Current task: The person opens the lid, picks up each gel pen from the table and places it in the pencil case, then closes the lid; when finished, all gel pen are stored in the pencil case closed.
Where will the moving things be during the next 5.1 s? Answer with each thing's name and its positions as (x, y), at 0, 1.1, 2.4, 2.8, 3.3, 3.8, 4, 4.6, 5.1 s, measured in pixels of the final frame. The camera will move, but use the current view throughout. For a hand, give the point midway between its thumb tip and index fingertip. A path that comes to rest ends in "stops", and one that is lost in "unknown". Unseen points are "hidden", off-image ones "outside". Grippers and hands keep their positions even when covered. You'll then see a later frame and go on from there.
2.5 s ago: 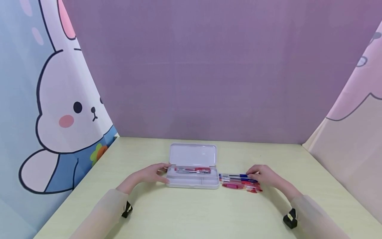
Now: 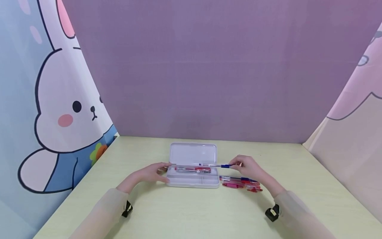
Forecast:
blue gel pen with clear barrel: (216, 165) (195, 169) (192, 173) stops
right hand: (229, 167) (207, 169) (203, 173) (204, 173) (204, 173) (206, 170) (206, 170) (217, 168) (230, 170)

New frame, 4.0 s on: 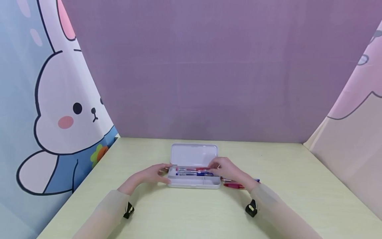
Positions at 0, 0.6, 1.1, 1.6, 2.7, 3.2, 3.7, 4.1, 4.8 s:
blue gel pen with clear barrel: (227, 179) (227, 179) (227, 179) (227, 179) (240, 178) (240, 177) (240, 176) (240, 170) (228, 164)
right hand: (208, 170) (219, 168) (232, 170) (244, 174) (251, 179) (250, 179) (251, 178) (253, 172) (239, 167)

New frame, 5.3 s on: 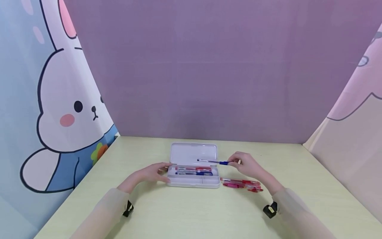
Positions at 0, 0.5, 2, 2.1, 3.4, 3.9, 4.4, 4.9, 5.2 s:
blue gel pen with clear barrel: (215, 162) (203, 164) (194, 173) stops
right hand: (227, 165) (215, 165) (205, 174) (205, 174) (224, 164) (238, 166) (247, 171) (251, 174) (252, 177)

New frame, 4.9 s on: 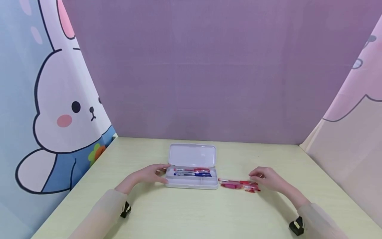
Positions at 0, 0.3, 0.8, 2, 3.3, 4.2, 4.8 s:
red gel pen with clear barrel: (238, 182) (238, 182) (237, 179) (238, 174) (211, 166) (192, 168) (191, 169)
right hand: (249, 178) (249, 181) (249, 181) (251, 176) (223, 166) (204, 167) (201, 170)

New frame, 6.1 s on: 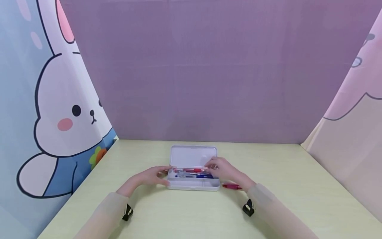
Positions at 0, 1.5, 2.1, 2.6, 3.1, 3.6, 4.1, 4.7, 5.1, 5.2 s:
translucent pink-red gel pen: (233, 185) (233, 185) (233, 185) (239, 182) (240, 180) (242, 178) (237, 170) (221, 168) (209, 166) (206, 166)
right hand: (205, 169) (238, 173) (246, 180) (248, 183) (250, 182) (253, 179) (248, 173) (230, 171) (219, 169) (216, 168)

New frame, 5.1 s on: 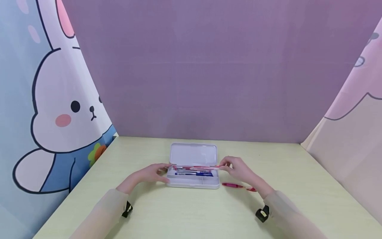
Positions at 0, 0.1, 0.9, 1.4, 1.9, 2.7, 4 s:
translucent pink-red gel pen: (209, 167) (206, 166) (192, 168) stops
right hand: (219, 169) (216, 168) (201, 169) (200, 171) (202, 171) (205, 169) (231, 175)

